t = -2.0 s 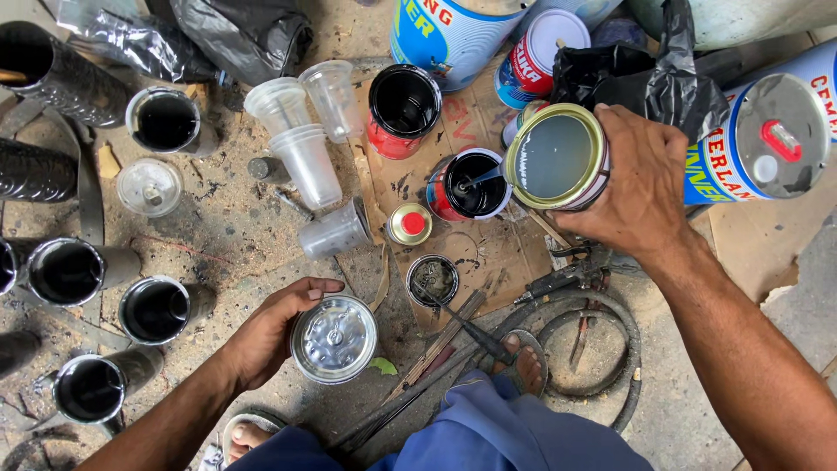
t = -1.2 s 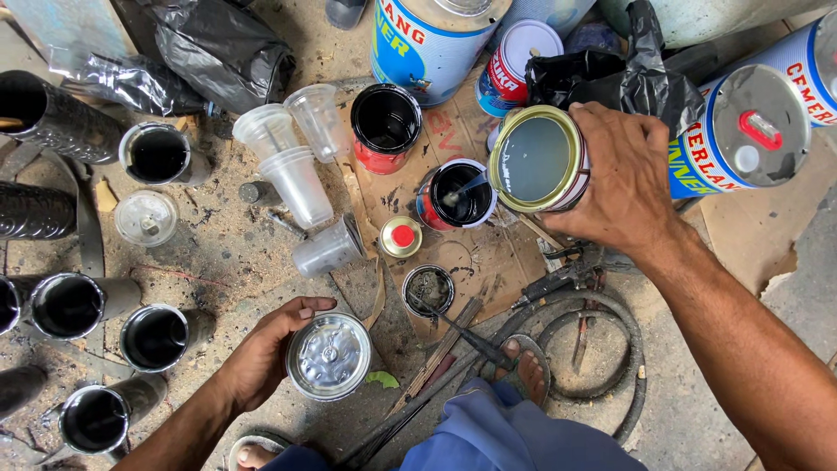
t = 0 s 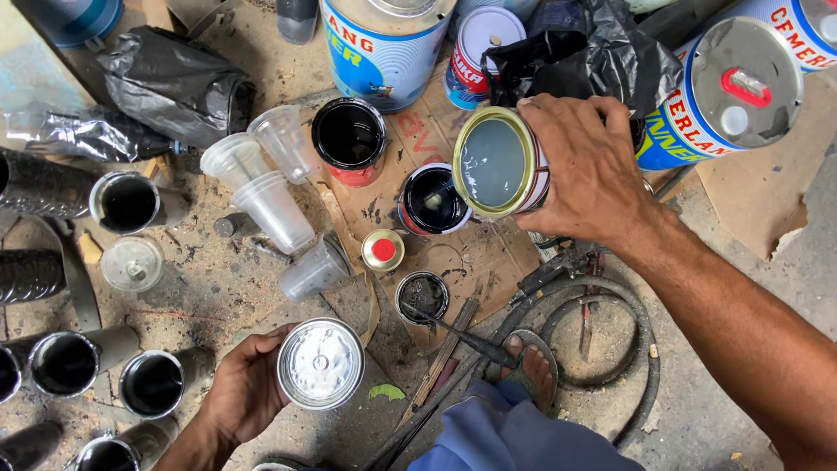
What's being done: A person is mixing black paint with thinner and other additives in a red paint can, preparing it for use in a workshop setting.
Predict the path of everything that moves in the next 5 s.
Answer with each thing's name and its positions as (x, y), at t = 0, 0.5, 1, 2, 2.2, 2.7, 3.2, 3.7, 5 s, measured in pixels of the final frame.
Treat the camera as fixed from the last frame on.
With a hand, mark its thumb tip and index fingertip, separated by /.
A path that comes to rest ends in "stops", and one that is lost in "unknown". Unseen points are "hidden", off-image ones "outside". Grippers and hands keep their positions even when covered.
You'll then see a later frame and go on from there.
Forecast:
green and red tin with gold rim: (502, 164) (508, 159) (513, 201) (494, 191) (497, 187) (477, 198) (475, 76) (438, 119) (425, 125)
round tin lid, white top and silver underside: (320, 364) (314, 326) (329, 261) (470, 134) (520, 141) (505, 175) (498, 54) (443, 96) (429, 113)
left hand: (276, 342)/(306, 331) (265, 313)/(310, 298) (282, 259)/(320, 246) (443, 142)/(459, 158) (505, 167)/(505, 143) (524, 247)/(523, 167) (473, 149)/(508, 39) (439, 160)/(449, 83) (458, 151)/(426, 93)
right hand: (508, 214)/(522, 108) (509, 217)/(535, 103) (537, 229)/(519, 139) (504, 239)/(528, 130) (501, 240)/(539, 130) (483, 258)/(525, 138) (454, 139)/outside (453, 166)/(498, 43) (724, 90)/(728, 98)

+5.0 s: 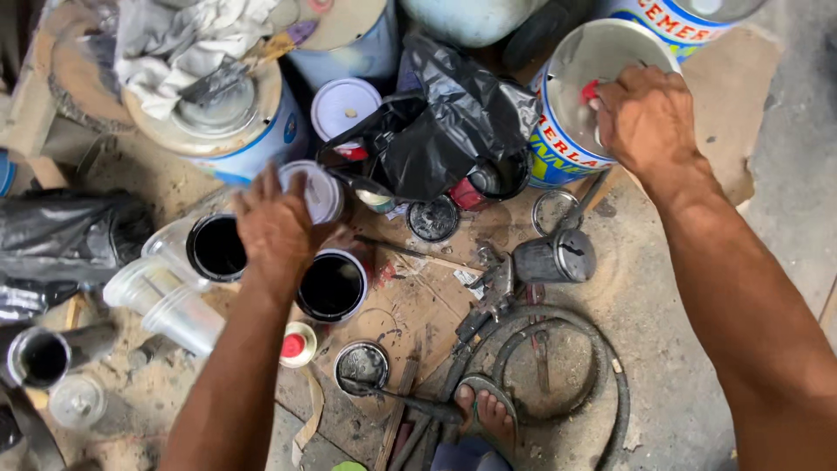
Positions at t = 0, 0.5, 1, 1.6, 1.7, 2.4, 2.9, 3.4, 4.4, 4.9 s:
large blue and white thinner can with red handle: (599, 105) (643, 126) (563, 390) (425, 401) (432, 393) (473, 379) (482, 405) (500, 410) (513, 419) (519, 416)
crumpled black plastic bag: (442, 124) (457, 100) (427, 104) stops
left hand: (346, 224)/(302, 175) (380, 135)/(384, 62) (453, 380)/(474, 320) (348, 382)/(391, 358) (350, 377)/(398, 361) (390, 364)/(438, 362) (397, 374)/(477, 366) (427, 369)/(514, 375) (453, 369)/(533, 372) (465, 367)/(549, 373)
right hand: (599, 96)/(609, 101) (647, 105)/(683, 63) unknown

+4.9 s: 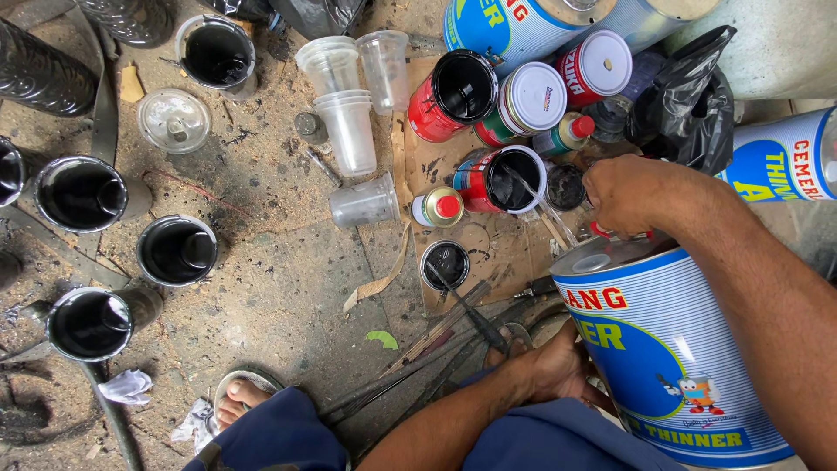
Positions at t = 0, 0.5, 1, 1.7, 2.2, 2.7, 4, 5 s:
large blue and white thinner can with red handle: (663, 348) (667, 348) (672, 345) (672, 343) (672, 343) (669, 338) (656, 327) (644, 321)
left hand: (585, 305)/(634, 343) (585, 307)/(640, 355) (588, 306)/(636, 350) (595, 305)/(641, 351) (598, 310)/(644, 354) (586, 292)/(643, 348) (573, 287)/(628, 333) (567, 281)/(621, 326)
right hand: (615, 219)/(607, 218) (616, 213)/(607, 213) (620, 210)/(613, 213) (619, 211)/(610, 212) (619, 210)/(609, 214) (618, 208)/(608, 211) (604, 199)/(598, 201) (594, 192)/(591, 201)

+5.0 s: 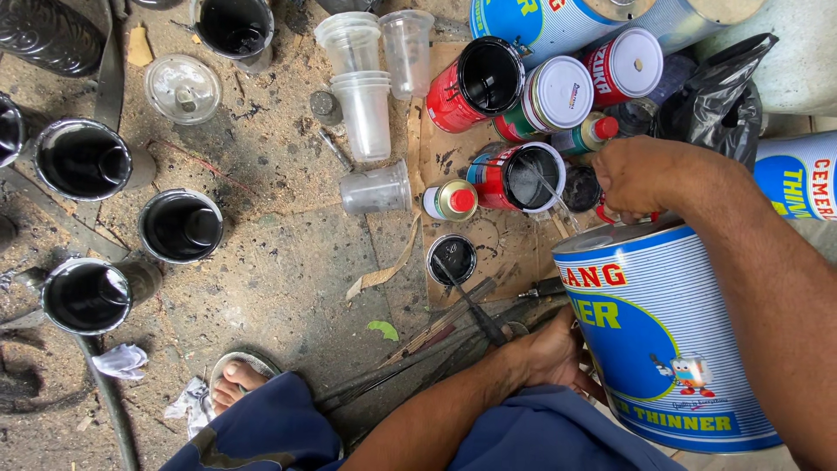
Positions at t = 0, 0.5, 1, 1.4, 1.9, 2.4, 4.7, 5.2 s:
large blue and white thinner can with red handle: (658, 335) (653, 335) (653, 333) (653, 334) (653, 333) (650, 334) (734, 216) (744, 223)
right hand: (618, 199)/(614, 209) (623, 205)/(609, 206) (620, 206)/(608, 207) (622, 204)/(609, 205) (623, 204)/(612, 208) (625, 212)/(614, 207) (809, 215)/(830, 217) (648, 25)/outside

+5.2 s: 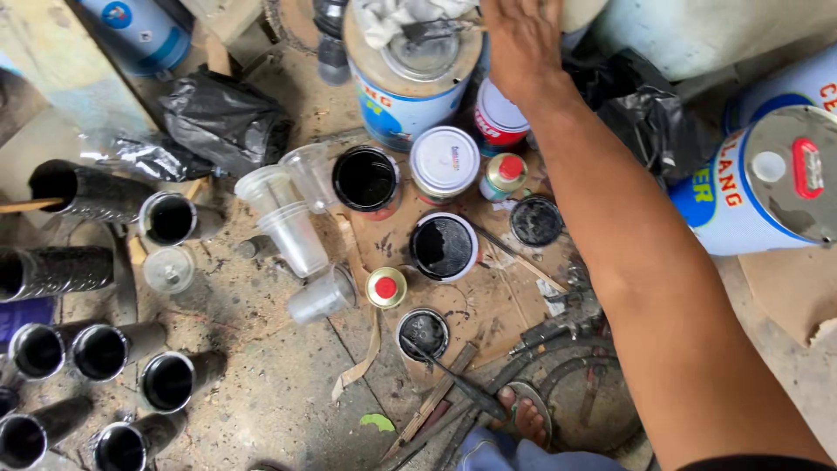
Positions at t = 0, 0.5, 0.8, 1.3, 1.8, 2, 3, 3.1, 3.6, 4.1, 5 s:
paint-stained brush: (447, 26) (537, 33) (522, 55) (552, 69) (557, 158) (530, 232) (457, 243) (456, 241) stops
white rag: (399, 16) (399, 16) (425, 39) (440, 25) outside (433, 67) hidden hidden hidden hidden hidden
right hand: (510, 62)/outside (540, 36)/(543, 42) (542, 94)/(558, 70) (571, 107)/(584, 87) (622, 181)/(613, 195) (563, 245)/(575, 242) (462, 243)/(466, 241) (467, 250)/(473, 251) (451, 246)/(451, 250) (449, 236)/(453, 245) (460, 247)/(458, 246)

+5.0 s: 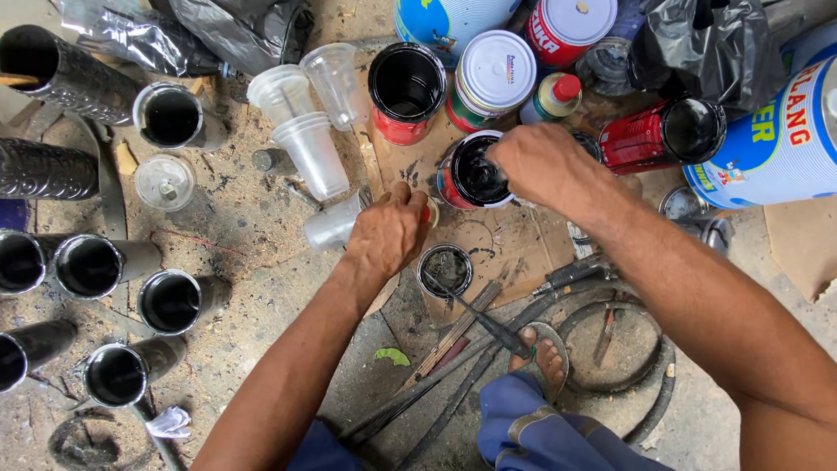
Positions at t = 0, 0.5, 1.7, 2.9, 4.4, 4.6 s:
paint-stained brush: (490, 164) hidden (488, 161) (481, 144) stops
small gold-topped metal bottle: (424, 213) (417, 214) (422, 214) (427, 210) (440, 222) (444, 226)
small red screw cap: (425, 213) (435, 292) (399, 286) (399, 286) (399, 286) hidden
black-handled screwdriver: (485, 321) (485, 321) (485, 321) (483, 243) (454, 242) (460, 237)
left hand: (428, 223)/(418, 210) (429, 307)/(430, 298) (420, 225)/(407, 215) (423, 225)/(420, 218) (459, 245)/(446, 207) (464, 250)/(445, 211)
right hand: (505, 169)/(501, 169) (494, 152)/(498, 159) (493, 164)/(498, 123) (522, 260)/(496, 248) (466, 261)/(457, 240) (477, 259)/(471, 244)

